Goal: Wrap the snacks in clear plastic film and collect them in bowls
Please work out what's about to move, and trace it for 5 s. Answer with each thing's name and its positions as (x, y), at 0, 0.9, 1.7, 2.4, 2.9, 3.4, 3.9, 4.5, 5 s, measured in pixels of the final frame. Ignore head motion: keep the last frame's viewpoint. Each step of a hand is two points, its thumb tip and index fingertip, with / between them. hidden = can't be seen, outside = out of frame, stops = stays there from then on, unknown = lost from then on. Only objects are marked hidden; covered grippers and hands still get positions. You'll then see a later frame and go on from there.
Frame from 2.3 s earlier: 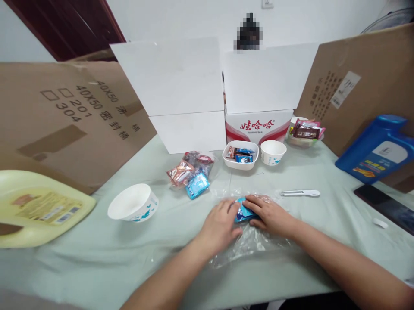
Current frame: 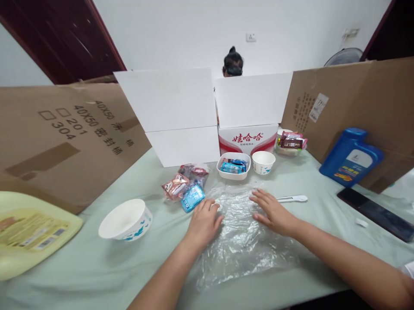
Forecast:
clear plastic film sheet: (243, 234) (244, 227) (246, 217) (246, 217) (247, 216) (240, 216) (247, 215) stops
left hand: (220, 218)/(220, 211) (216, 223)/(221, 216) (219, 213)/(212, 198) (209, 211)/(211, 212) (210, 208)/(214, 206) (209, 209)/(209, 201) (218, 224)/(217, 218) (208, 239)/(213, 238) (221, 245)/(226, 234)
right hand: (253, 220)/(248, 201) (275, 224)/(269, 210) (274, 210)/(274, 198) (279, 208)/(279, 206) (279, 205)/(278, 203) (267, 219)/(263, 204) (282, 213)/(278, 201) (278, 226)/(273, 225) (281, 221)/(275, 224)

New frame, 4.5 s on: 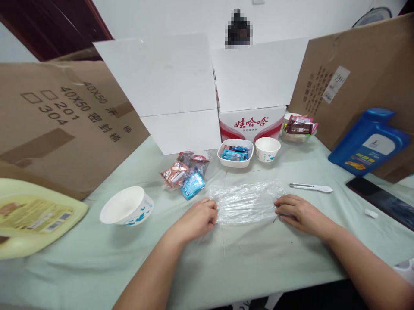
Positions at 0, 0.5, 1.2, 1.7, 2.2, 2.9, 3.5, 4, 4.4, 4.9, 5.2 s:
clear plastic film sheet: (247, 204) (250, 204) (248, 203) (247, 205) (244, 207) (241, 212) (237, 213) (241, 209) (247, 213) (240, 207) (241, 205)
left hand: (208, 225)/(212, 225) (221, 232)/(226, 222) (211, 202)/(215, 197) (246, 238)/(242, 206) (241, 228)/(238, 208) (239, 213)/(240, 217) (227, 207)/(224, 189) (239, 215)/(242, 202) (240, 218)/(245, 216) (231, 214)/(242, 212) (231, 211)/(242, 207)
right hand: (281, 215)/(275, 214) (283, 211)/(277, 213) (284, 197)/(282, 198) (264, 238)/(254, 206) (282, 213)/(279, 213) (254, 248)/(243, 204) (252, 225)/(243, 221) (246, 238)/(239, 228) (245, 243)/(245, 238) (243, 208)/(242, 209) (242, 197)/(242, 197)

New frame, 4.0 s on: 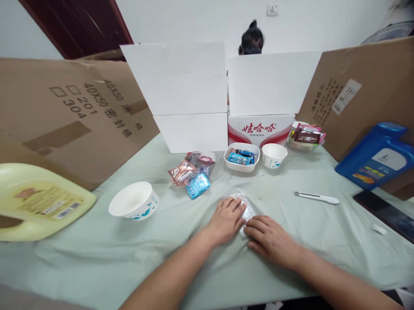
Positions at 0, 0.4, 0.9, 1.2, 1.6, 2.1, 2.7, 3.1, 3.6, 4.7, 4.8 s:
clear plastic film sheet: (245, 213) (251, 218) (244, 211) (245, 209) (241, 203) (269, 144) hidden hidden hidden hidden hidden
blue biscuit packet: (199, 184) (199, 184) (199, 184) (199, 184) (199, 184) (199, 184) (201, 180) (240, 213) (240, 209) (243, 206) (248, 204)
clear plastic film sheet: (199, 184) (199, 184) (199, 184) (199, 184) (199, 184) (199, 184) (201, 180) (242, 214) (240, 209) (242, 207) (246, 204)
left hand: (242, 218)/(247, 206) (244, 222)/(249, 220) (235, 217)/(246, 216) (235, 214)/(246, 211) (238, 214)/(244, 213) (235, 215)/(242, 212) (201, 189)/(199, 179) (235, 199)/(237, 194) (232, 210)/(236, 203) (214, 204)/(220, 204) (211, 204)/(217, 205)
right hand: (250, 242)/(243, 232) (248, 248)/(248, 243) (248, 212)/(246, 213) (246, 201)/(246, 201) (249, 211)/(242, 207) (271, 146)/(269, 146) (289, 171)/(290, 168) (305, 195)/(302, 195) (258, 214)/(247, 209) (269, 209)/(262, 207) (276, 207)/(271, 203)

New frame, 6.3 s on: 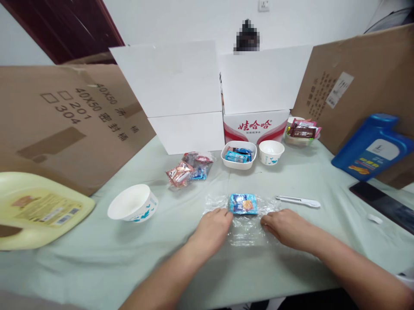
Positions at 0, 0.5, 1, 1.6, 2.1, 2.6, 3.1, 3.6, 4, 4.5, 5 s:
blue biscuit packet: (243, 204) (243, 204) (243, 204) (245, 183) (239, 148) (241, 152) stops
clear plastic film sheet: (246, 224) (252, 223) (246, 222) (252, 212) (256, 217) (242, 225) (249, 221) (246, 221) (248, 220) (251, 217) (246, 214)
left hand: (222, 225)/(229, 223) (236, 219)/(241, 219) (232, 218)/(228, 192) (240, 238)/(230, 199) (243, 239)/(233, 201) (228, 206)/(228, 189) (230, 224)/(228, 193) (229, 204)/(221, 183) (227, 227)/(223, 221) (216, 247)/(223, 251) (216, 197)/(214, 193)
right hand: (269, 226)/(268, 231) (263, 222)/(258, 199) (255, 209)/(254, 194) (246, 175)/(243, 173) (238, 147)/(241, 141) (242, 210)/(242, 188) (271, 195)/(274, 180) (254, 198)/(259, 177) (278, 223)/(267, 198) (305, 239)/(298, 239) (280, 205)/(277, 198)

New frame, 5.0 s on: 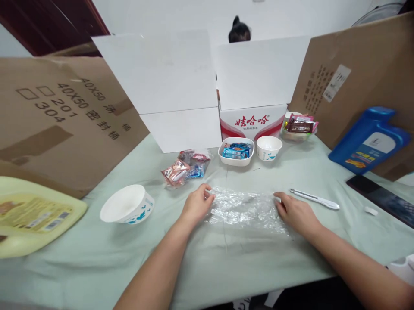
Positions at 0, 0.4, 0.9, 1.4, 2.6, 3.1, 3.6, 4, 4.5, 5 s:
clear plastic film sheet: (245, 211) (246, 210) (249, 209) (249, 211) (245, 206) (243, 202) (244, 202) (232, 213) (248, 217) (242, 213)
left hand: (214, 196)/(212, 191) (213, 200)/(211, 190) (217, 195)/(218, 193) (235, 219)/(233, 195) (210, 201)/(211, 203) (208, 190)/(206, 188) (219, 199)/(219, 191) (261, 238)/(262, 224) (249, 221)/(245, 217) (231, 205)/(227, 193)
right hand: (278, 201)/(275, 194) (282, 199)/(277, 193) (281, 197)/(277, 190) (269, 231)/(261, 197) (282, 204)/(279, 208) (278, 199)/(278, 197) (273, 224)/(265, 203) (274, 238)/(271, 234) (265, 247)/(254, 211) (260, 230)/(252, 212)

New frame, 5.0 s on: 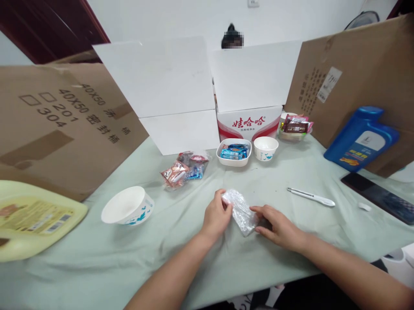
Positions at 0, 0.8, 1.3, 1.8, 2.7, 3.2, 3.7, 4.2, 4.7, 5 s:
clear plastic film sheet: (241, 212) (243, 211) (248, 214) (239, 203) (239, 203) (259, 142) hidden hidden hidden hidden
red and pink snack in film: (199, 159) (199, 159) (199, 159) (199, 159) (199, 159) (199, 159) (197, 160) (246, 192) (252, 195) (244, 197)
left hand: (230, 204)/(226, 192) (241, 211)/(245, 198) (242, 216)/(249, 214) (227, 214)/(234, 220) (222, 207)/(230, 208) (226, 204)/(230, 205) (227, 205)/(231, 203) (242, 212)/(244, 199) (240, 209)/(244, 198) (239, 210)/(232, 192)
right hand: (258, 227)/(250, 210) (256, 229)/(247, 221) (254, 244)/(249, 236) (242, 194)/(242, 195) (244, 201)/(240, 204) (255, 135)/(254, 138) (203, 162)/(196, 156) (244, 214)/(239, 209) (273, 183)/(271, 177) (261, 193)/(258, 189)

